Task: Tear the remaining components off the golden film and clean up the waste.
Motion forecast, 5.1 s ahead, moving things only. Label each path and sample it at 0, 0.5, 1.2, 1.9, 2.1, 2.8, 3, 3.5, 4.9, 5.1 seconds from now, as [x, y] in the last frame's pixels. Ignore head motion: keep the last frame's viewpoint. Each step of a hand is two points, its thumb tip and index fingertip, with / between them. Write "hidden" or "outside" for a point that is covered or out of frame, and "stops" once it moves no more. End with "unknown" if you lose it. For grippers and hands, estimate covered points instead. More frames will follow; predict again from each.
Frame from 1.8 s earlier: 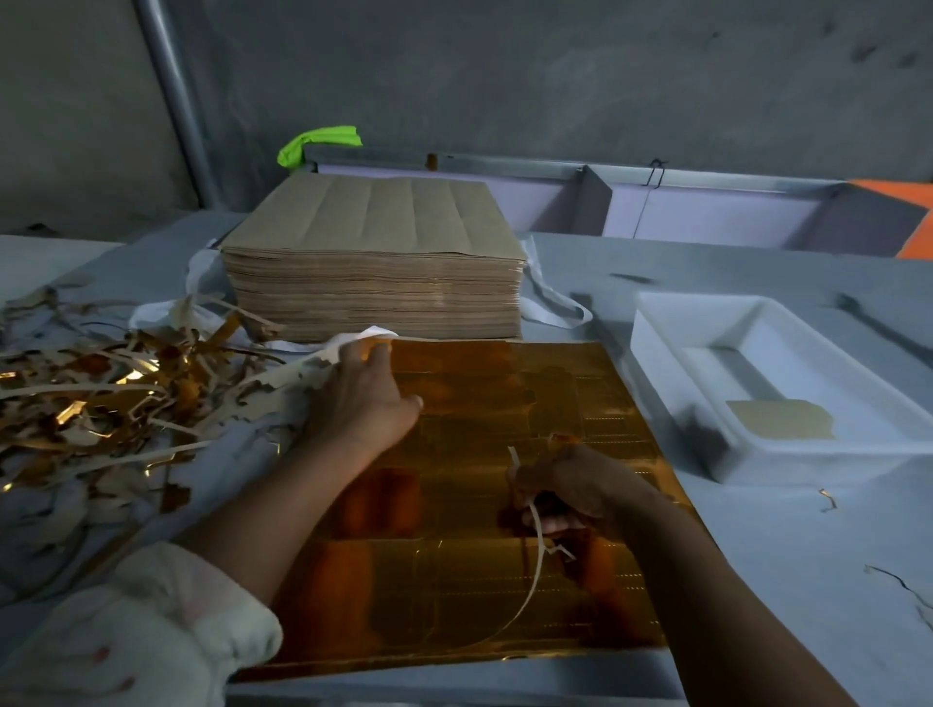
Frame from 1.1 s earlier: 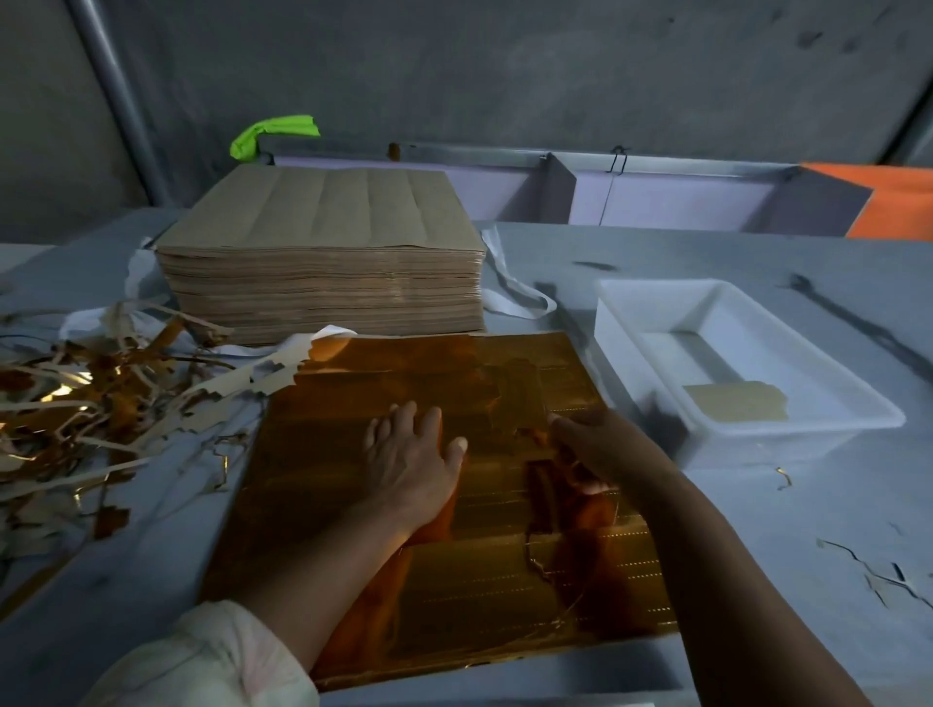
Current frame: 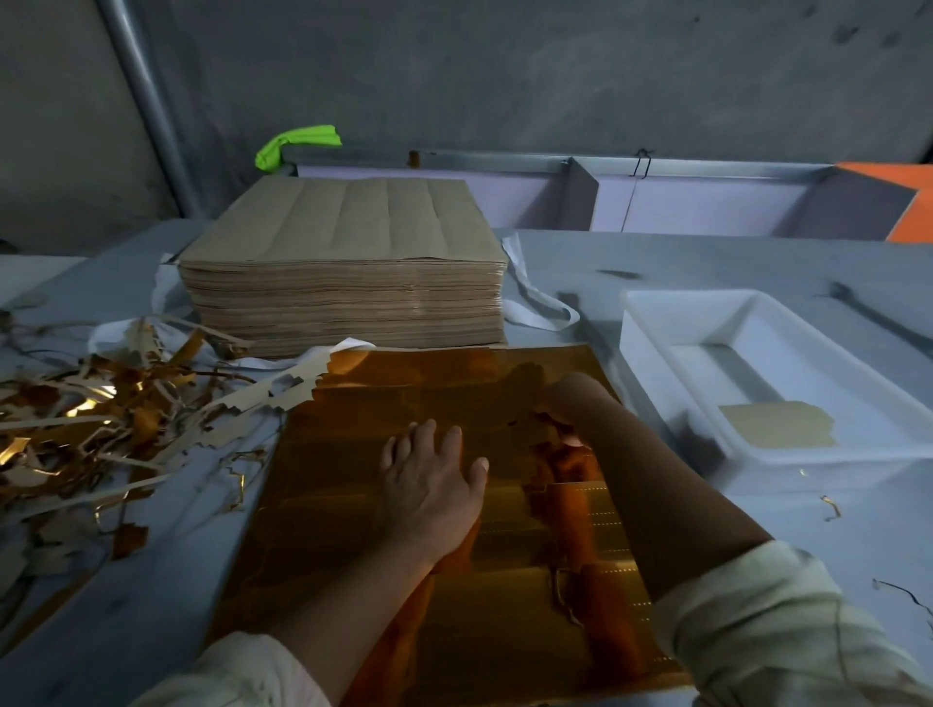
golden die-cut card pieces: [525, 394] [578, 398] [507, 377] [464, 368] [455, 368] [451, 368] [453, 367] [453, 364] [455, 350] [454, 350]
left hand: [485, 454]/[458, 419] [485, 453]/[458, 417] [487, 455]/[461, 423] [425, 378]/[404, 352] [425, 379]/[405, 356] [426, 378]/[403, 354] [427, 378]/[403, 354] [429, 377]/[403, 355] [425, 376]/[394, 345] [426, 376]/[395, 347]
right hand: [539, 403]/[543, 414] [613, 391]/[615, 394] [517, 379]/[524, 363] [475, 366]/[489, 361] [469, 363]/[486, 352] [473, 360]/[494, 344] [476, 360]/[492, 343] [490, 351]/[496, 337] [493, 332]/[485, 331] [497, 333]/[486, 330]

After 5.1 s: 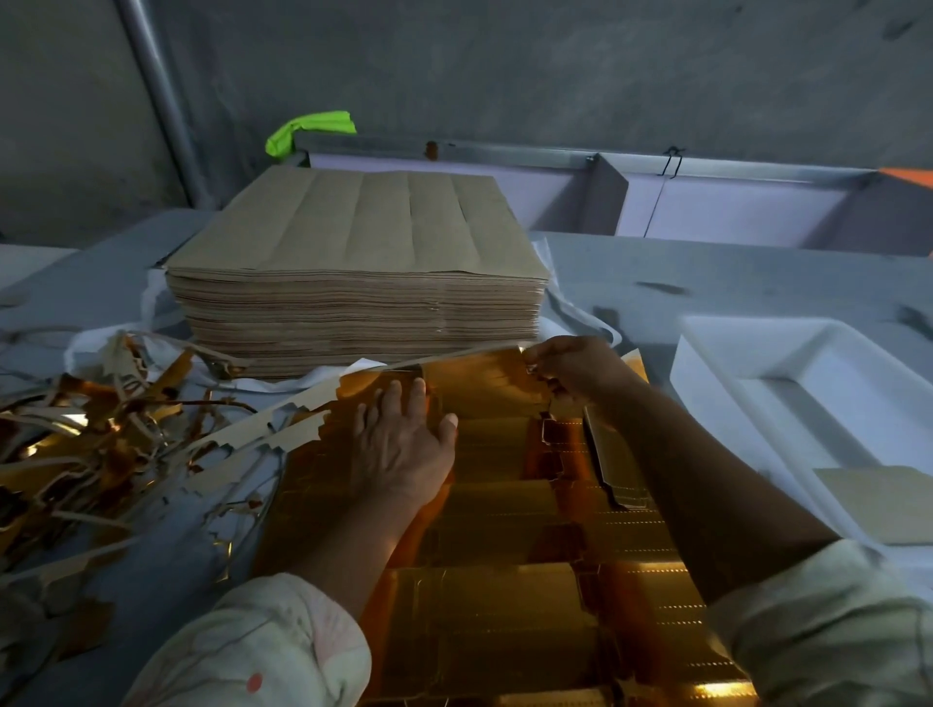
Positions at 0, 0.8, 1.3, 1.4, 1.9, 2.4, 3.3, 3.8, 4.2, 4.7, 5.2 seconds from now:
golden die-cut card pieces: [485, 380] [483, 394] [576, 398] [574, 399] [554, 443] [558, 488] [576, 486] [572, 488] [546, 472] [516, 455] [521, 455]
left hand: [451, 410]/[416, 372] [450, 411]/[415, 375] [450, 412]/[417, 381] [448, 411]/[418, 384] [450, 415]/[422, 390] [529, 495]/[567, 466] [563, 449]/[555, 413] [555, 421]/[560, 392] [538, 389]/[544, 362] [511, 355]/[520, 331] [519, 360]/[522, 338]
right hand: [536, 362]/[524, 360] [527, 394]/[520, 362] [630, 388]/[619, 390] [626, 390]/[616, 398] [569, 448]/[572, 462] [576, 506]/[577, 512] [586, 519]/[578, 517] [587, 516]/[577, 513] [573, 482]/[567, 492] [531, 469]/[535, 444] [541, 460]/[532, 445]

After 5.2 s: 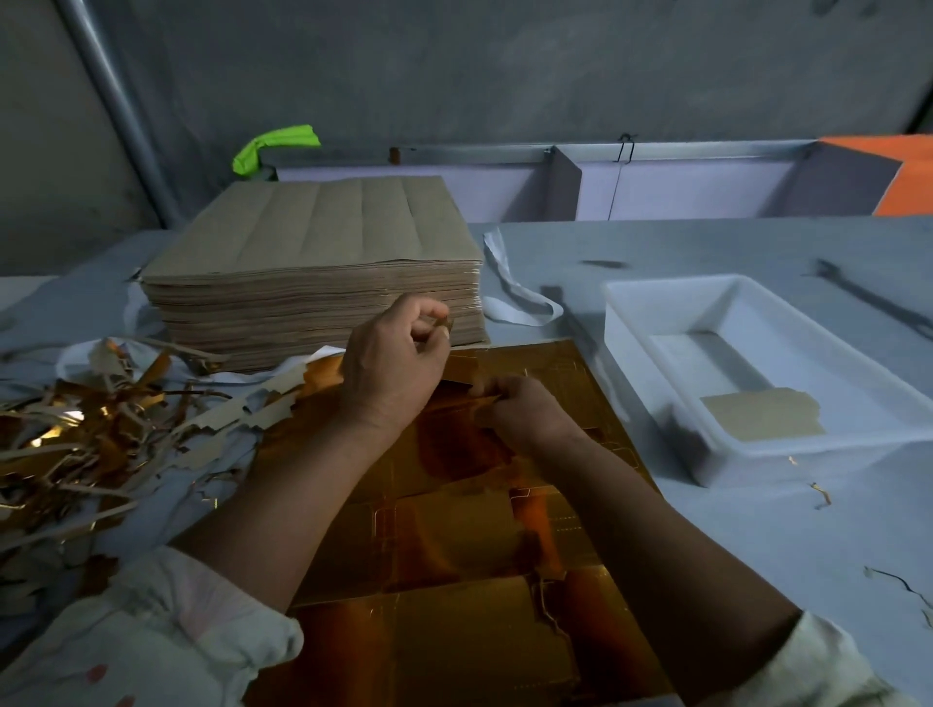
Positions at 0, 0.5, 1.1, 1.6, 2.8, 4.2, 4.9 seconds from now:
golden die-cut card pieces: [459, 408] [456, 410] [438, 439] [438, 441] [450, 430] [498, 415] [482, 390]
left hand: [441, 324]/[442, 306] [422, 366]/[426, 348] [370, 427]/[354, 398] [370, 429]/[357, 399] [385, 428]/[357, 401] [393, 429]/[358, 397] [395, 431]/[359, 400]
right hand: [476, 411]/[468, 399] [472, 408]/[462, 398] [471, 426]/[465, 411] [478, 427]/[468, 416] [489, 415]/[481, 399] [533, 378]/[529, 369] [538, 350]/[523, 357]

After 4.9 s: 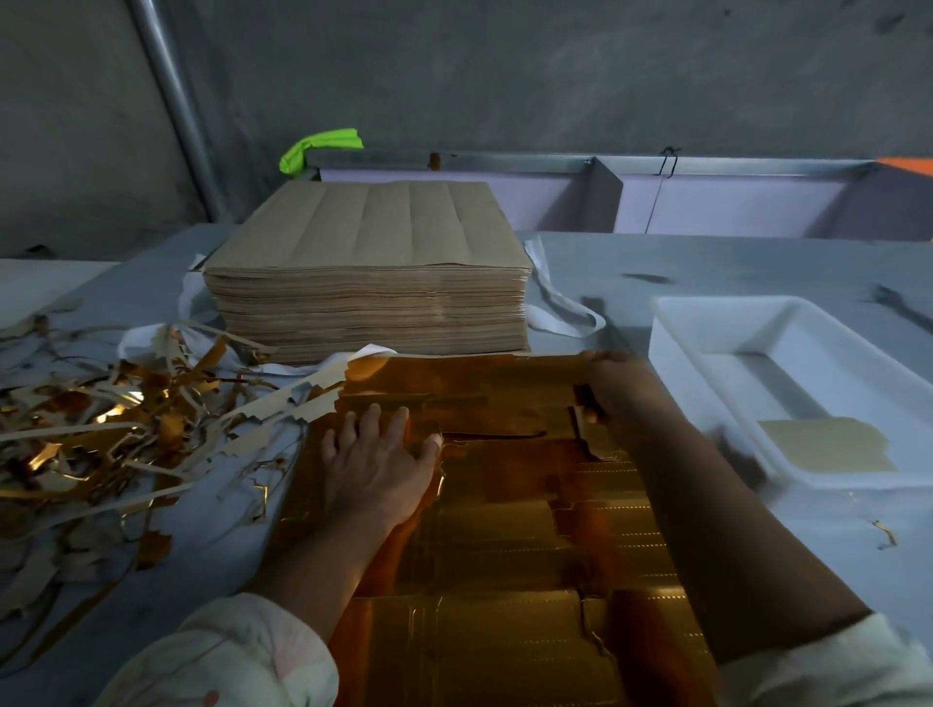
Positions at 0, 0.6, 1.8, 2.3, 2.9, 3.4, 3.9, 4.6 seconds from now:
golden die-cut card pieces: [525, 398] [477, 397] [462, 406] [459, 401] [464, 393] [476, 386] [479, 376] [483, 371]
left hand: [437, 433]/[400, 399] [435, 434]/[400, 398] [436, 431]/[400, 399] [425, 424]/[401, 405] [423, 414]/[422, 376] [431, 412]/[422, 376] [432, 395]/[426, 358] [444, 379]/[435, 366]
right hand: [586, 361]/[570, 367] [509, 391]/[513, 373] [476, 432]/[487, 389] [483, 418]/[478, 416] [489, 413]/[482, 407] [503, 399]/[500, 395] [511, 390]/[510, 387] [515, 378]/[513, 379]

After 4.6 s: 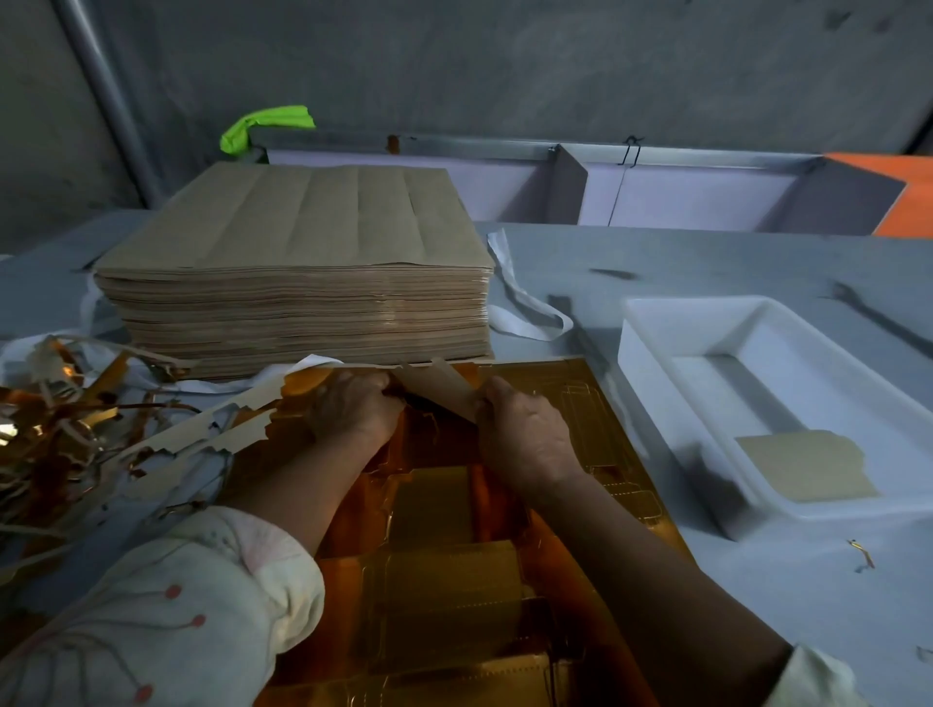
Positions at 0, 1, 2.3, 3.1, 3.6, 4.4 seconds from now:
golden die-cut card pieces: [440, 388] [486, 316] [442, 369] [439, 372] [441, 373] [471, 363]
left hand: [399, 393]/[389, 377] [403, 388]/[391, 377] [395, 391]/[371, 359] [380, 387]/[374, 343] [379, 375]/[387, 373] [363, 350]/[363, 337]
right hand: [477, 395]/[475, 395] [529, 329]/[517, 327] [485, 365]/[477, 354] [487, 362]/[479, 353] [482, 361]/[481, 352] [529, 373]/[526, 362]

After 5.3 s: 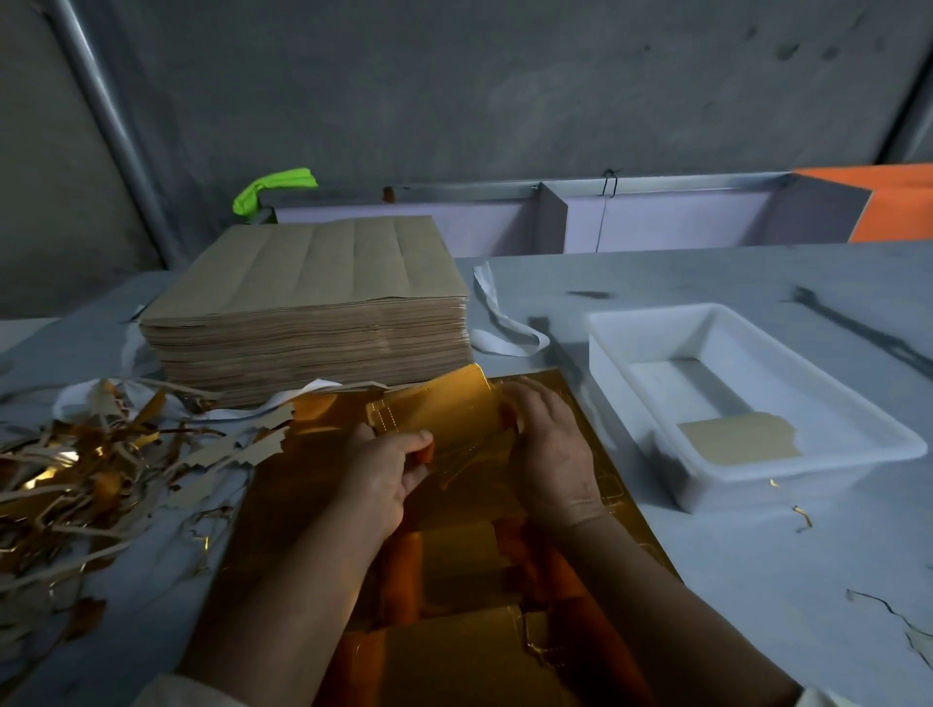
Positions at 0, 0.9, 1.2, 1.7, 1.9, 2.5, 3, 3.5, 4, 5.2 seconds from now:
golden die-cut card pieces: [437, 413] [473, 428] [476, 431] [481, 429] [488, 425] [489, 417] [481, 415] [471, 428] [434, 436] [445, 461]
left hand: [430, 439]/[404, 423] [435, 475]/[433, 461] [432, 483]/[435, 467] [428, 486]/[432, 458] [429, 483]/[431, 452] [475, 463]/[472, 459] [468, 442]/[463, 445] [460, 442]/[451, 450] [433, 438]/[432, 431] [443, 448]/[424, 450]
right hand: [507, 422]/[502, 383] [513, 439]/[519, 423] [511, 444]/[522, 425] [517, 441]/[526, 428] [524, 438]/[527, 433] [525, 443]/[521, 452] [518, 448]/[516, 461] [539, 421]/[507, 447] [488, 454]/[481, 484] [487, 444]/[478, 480]

